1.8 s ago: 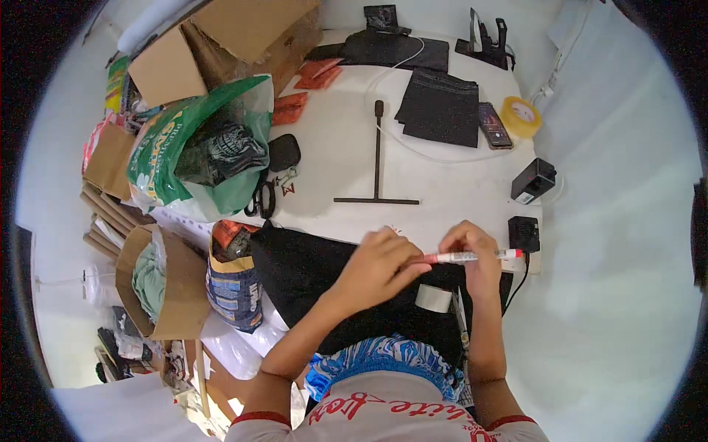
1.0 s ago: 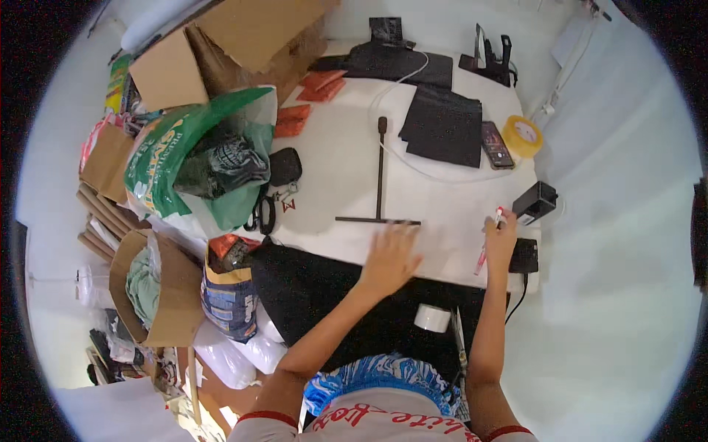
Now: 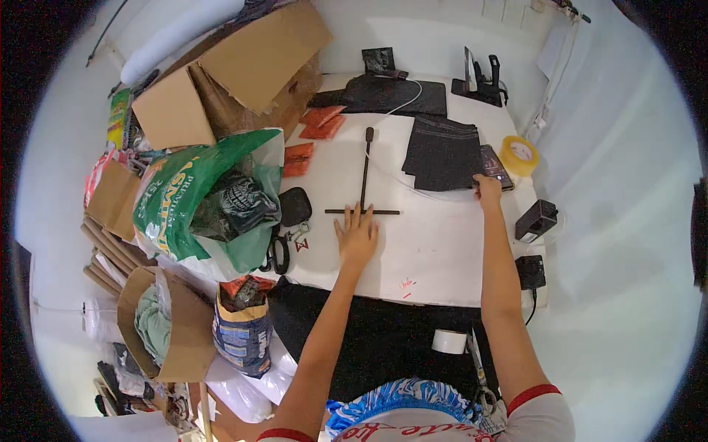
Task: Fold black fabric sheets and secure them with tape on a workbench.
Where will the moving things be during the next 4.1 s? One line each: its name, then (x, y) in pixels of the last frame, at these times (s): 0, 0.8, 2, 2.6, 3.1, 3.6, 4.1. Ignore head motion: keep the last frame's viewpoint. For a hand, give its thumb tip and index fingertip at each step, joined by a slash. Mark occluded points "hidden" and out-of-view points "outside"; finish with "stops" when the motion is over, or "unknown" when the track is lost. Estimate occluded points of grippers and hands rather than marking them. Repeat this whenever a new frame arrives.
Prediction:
black plastic mailer bag: (445, 155) (451, 225) (414, 273) (352, 256) (403, 259) (413, 273) (415, 287)
black plastic mailer bag: hidden hidden hidden (430, 241) (474, 127) (435, 167) (435, 167)
left hand: (375, 225)/(369, 206) (408, 278)/(410, 259) (438, 312)/(434, 308) (313, 267)/(312, 264) (431, 308)/(440, 300) (424, 319)/(429, 311) (429, 324)/(426, 306)
right hand: (474, 174)/(475, 181) (478, 253)/(477, 258) (458, 305)/(450, 311) (457, 206)/(456, 211) (502, 148)/(512, 139) (463, 241)/(466, 239) (451, 269)/(451, 259)

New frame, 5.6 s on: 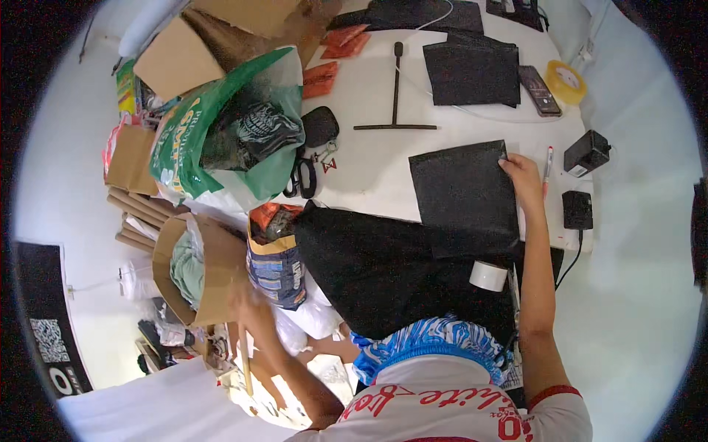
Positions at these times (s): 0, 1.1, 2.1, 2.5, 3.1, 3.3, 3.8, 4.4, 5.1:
black plastic mailer bag: (465, 199) (471, 201) (460, 193) (461, 194) (458, 201) (458, 203) (459, 201) (462, 201) (445, 193)
left hand: (245, 301)/(233, 291) (416, 165)/(419, 156) (411, 147)/(416, 151) (414, 153)/(418, 152) (413, 168)/(417, 165) (413, 176)/(418, 171) (413, 181)/(419, 176) (415, 192)/(421, 179) (382, 142)/(399, 137)
right hand: (490, 158)/(488, 158) (510, 165)/(510, 162) (508, 165)/(506, 160) (510, 167)/(506, 162) (508, 180)/(505, 174) (509, 185)/(506, 177) (509, 194)/(505, 187) (512, 190)/(506, 173) (453, 197)/(468, 175)

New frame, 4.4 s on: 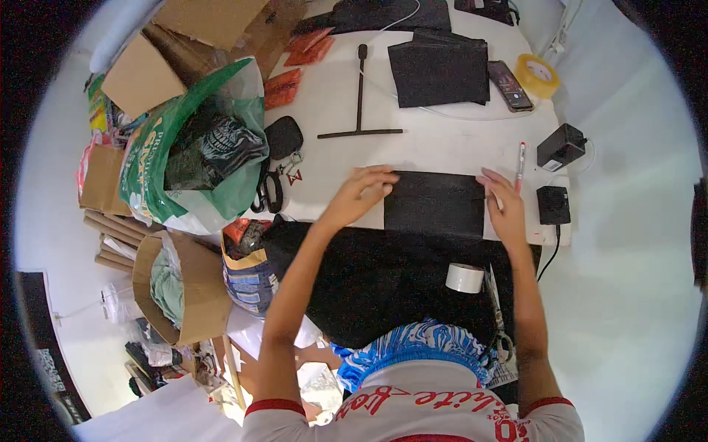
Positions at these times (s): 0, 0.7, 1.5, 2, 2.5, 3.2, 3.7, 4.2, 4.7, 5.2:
black plastic mailer bag: (435, 209) (418, 200) (405, 194) (412, 188) (412, 182) (416, 185) (414, 181) (412, 190) (414, 190) (451, 211)
orange item in clear packet: (282, 90) (282, 90) (407, 115) (531, 252) (511, 275) (496, 236) (485, 224) (460, 215) (463, 197) hidden
left hand: (388, 200)/(393, 186) (351, 151)/(369, 144) (375, 173)/(396, 151) (443, 259)/(442, 215) (424, 236)/(426, 227) (431, 230)/(425, 227) (433, 229)/(428, 224) (385, 176)/(384, 179) (444, 213)/(439, 198) (404, 229)/(398, 198)
right hand: (488, 193)/(481, 176) (427, 203)/(443, 180) (491, 157)/(436, 147) (557, 253)/(546, 237) (540, 269)/(531, 253) (516, 223)/(505, 198) (507, 213)/(491, 189) (495, 206)/(479, 197) (449, 208)/(448, 195) (447, 220)/(447, 194)

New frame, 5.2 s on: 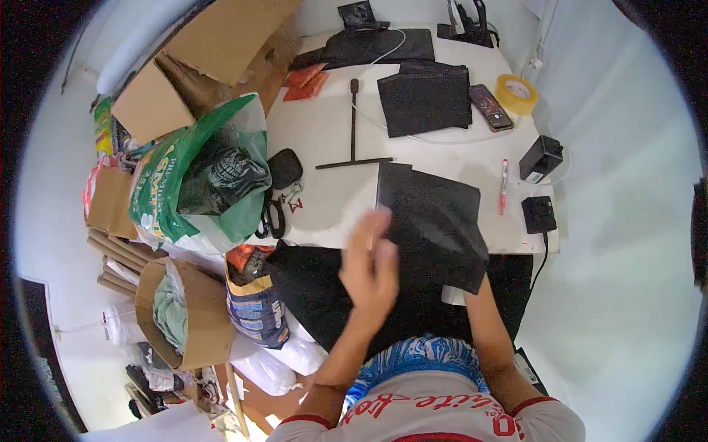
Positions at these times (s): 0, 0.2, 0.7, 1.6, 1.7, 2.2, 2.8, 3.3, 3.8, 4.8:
black plastic mailer bag: (429, 227) (425, 246) (424, 245) (407, 226) (407, 225) (402, 228) (416, 246) (418, 241) (421, 228) (417, 227)
left hand: (385, 242)/(379, 217) (346, 200)/(371, 192) (370, 220)/(384, 215) (356, 233)/(378, 215) (356, 234)/(377, 215) (346, 243)/(364, 222) (369, 248)/(381, 233) (380, 232)/(387, 226) (377, 224)/(381, 229) (376, 213)/(382, 214)
right hand: (429, 237)/(427, 214) (431, 244)/(428, 221) (444, 227)/(436, 209) (471, 251)/(444, 234) (466, 241)/(438, 233) (447, 242)/(438, 231) (438, 252)/(444, 248) (448, 244)/(443, 223) (451, 214)/(447, 211) (462, 207)/(448, 210)

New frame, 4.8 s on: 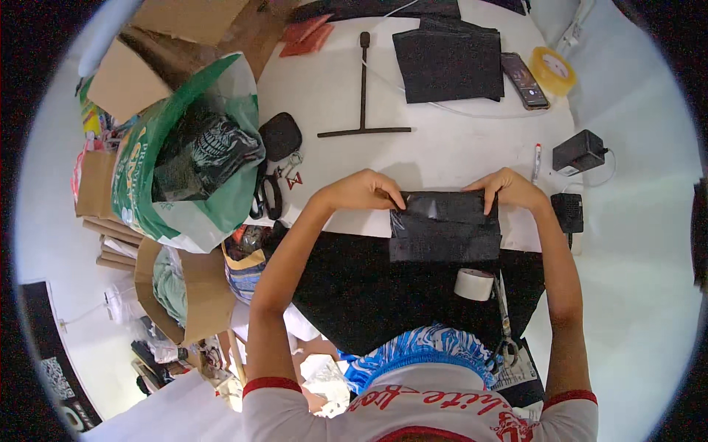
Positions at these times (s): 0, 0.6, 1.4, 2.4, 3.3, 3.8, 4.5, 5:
T-shaped metal wrench: (363, 92) (363, 92) (363, 92) (363, 92) (381, 113) (390, 116) stops
black plastic mailer bag: (445, 227) (422, 222) (390, 197) (401, 200) (402, 197) stops
white roll of clear tape: (473, 285) (473, 285) (473, 285) (473, 285) (473, 285) (473, 285) (486, 292) (481, 287)
large metal scissors: (506, 326) (506, 326) (506, 326) (506, 326) (506, 326) (506, 326) (519, 331) (518, 332)
left hand: (396, 206)/(402, 207) (389, 197)/(377, 188) (356, 179)/(338, 153) (382, 216)/(377, 193) (371, 212)/(367, 194) (394, 218)/(389, 199) (508, 292)/(511, 272) (510, 307)/(526, 278)
right hand: (500, 206)/(484, 209) (446, 222)/(428, 190) (411, 188)/(400, 179) (382, 132)/(396, 141) (375, 158)/(389, 156) (480, 149)/(483, 165) (513, 366)/(528, 353) (506, 374)/(522, 361)

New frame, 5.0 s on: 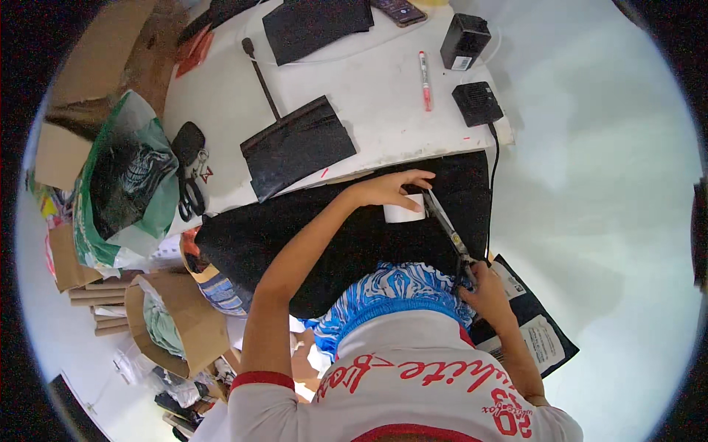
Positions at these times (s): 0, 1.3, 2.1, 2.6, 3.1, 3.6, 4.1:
white roll of clear tape: (404, 209) (397, 238) (381, 235) (379, 244) (384, 278) (376, 278) (376, 280)
large metal scissors: (456, 240) (477, 256) (409, 225) (396, 234) (402, 254) (395, 242) (391, 247)
left hand: (421, 210)/(434, 177) (393, 244)/(402, 229) (353, 211)/(362, 211) (343, 231)/(347, 226) (341, 223)/(349, 221) (307, 235)/(314, 228) (279, 238)/(290, 232)
right hand: (461, 291)/(475, 271) (487, 265)/(482, 259) (382, 264)/(397, 248) (383, 261)/(403, 255) (380, 303)/(398, 286) (379, 283)/(397, 269) (377, 291)/(396, 275)

